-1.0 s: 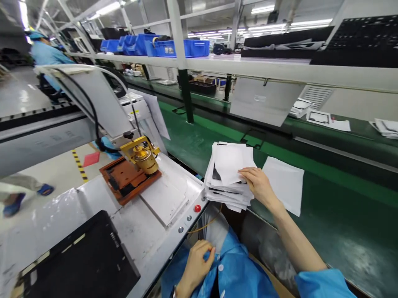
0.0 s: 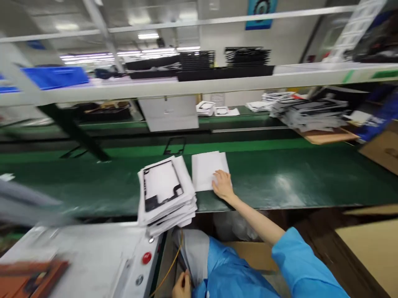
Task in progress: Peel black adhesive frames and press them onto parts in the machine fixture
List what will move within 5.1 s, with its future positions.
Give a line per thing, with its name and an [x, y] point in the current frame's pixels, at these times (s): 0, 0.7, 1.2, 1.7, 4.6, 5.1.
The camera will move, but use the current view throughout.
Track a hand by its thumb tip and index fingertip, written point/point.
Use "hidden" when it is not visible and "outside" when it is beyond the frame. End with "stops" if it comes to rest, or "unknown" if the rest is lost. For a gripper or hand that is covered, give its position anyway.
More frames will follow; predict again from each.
loose stack of black frames and white sheets: hidden hidden hidden hidden [260, 180] [228, 169]
black plastic frame: hidden hidden hidden hidden [242, 156] [223, 148]
right hand: [212, 181]/[211, 174] [273, 147]/[272, 145] [293, 131]/[293, 131] [293, 133]/[296, 132] [278, 174]/[277, 177] unknown

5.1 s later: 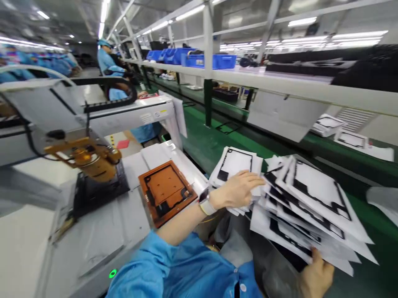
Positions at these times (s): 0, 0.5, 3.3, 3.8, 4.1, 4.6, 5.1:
orange hinged fixture lid: [167, 191] [168, 192] [186, 178] [186, 178] [170, 178] [130, 178] [150, 169]
black plastic frame: [167, 192] [167, 192] hidden outside stops
black plastic frame: [317, 189] [306, 184] [306, 184] [320, 191] [332, 174] [167, 186] [166, 184]
left hand: [240, 189]/[261, 184] [182, 174]/[184, 177] unknown

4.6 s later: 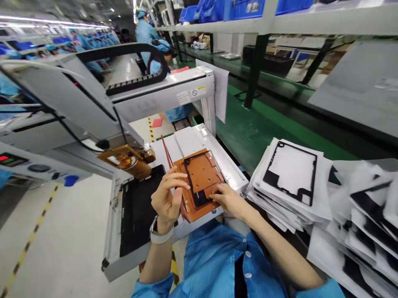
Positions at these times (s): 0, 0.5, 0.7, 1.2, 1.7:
orange hinged fixture lid: [173, 175] [192, 165] [205, 183] hidden hidden
crumpled white separator sheet: [361, 168] [361, 168] [361, 168] [361, 168] outside
left hand: [180, 184]/[188, 187] [209, 180]/[211, 186] [229, 184]/[227, 188] [315, 168]/[294, 169] [358, 171]/[343, 171]
right hand: [213, 197]/[207, 199] [220, 216]/[209, 207] [296, 259]/[281, 246] outside [397, 192]/outside

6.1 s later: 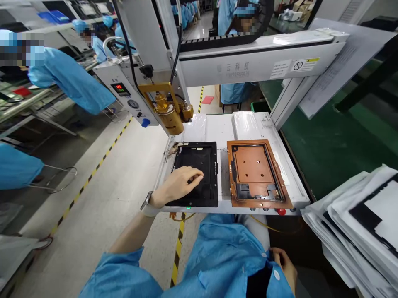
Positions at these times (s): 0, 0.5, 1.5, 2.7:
black hinged fixture lid: [194, 172] [197, 169] [163, 173] [144, 188]
black plastic frame: [195, 174] [195, 174] [195, 174] [205, 184]
left hand: [200, 176]/[201, 177] [214, 172]/[216, 172] [176, 142]/[177, 153] [184, 150]/[181, 133]
right hand: [265, 237]/[266, 245] [259, 232]/[253, 243] [193, 203]/[189, 192] [217, 215]/[205, 211]

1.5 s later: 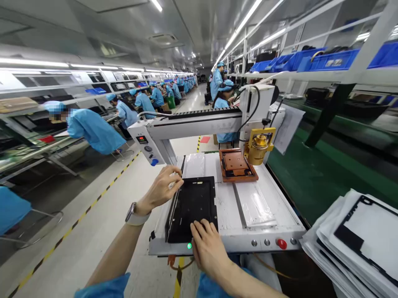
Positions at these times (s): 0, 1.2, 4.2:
black hinged fixture lid: [175, 199] [167, 206] [161, 195]
black plastic frame: [196, 209] [204, 214] [287, 224]
left hand: [180, 177]/[180, 187] [187, 183]/[185, 170] [151, 202]/[149, 207]
right hand: [193, 239]/[189, 227] [216, 244]/[205, 241] [295, 265]/[283, 269]

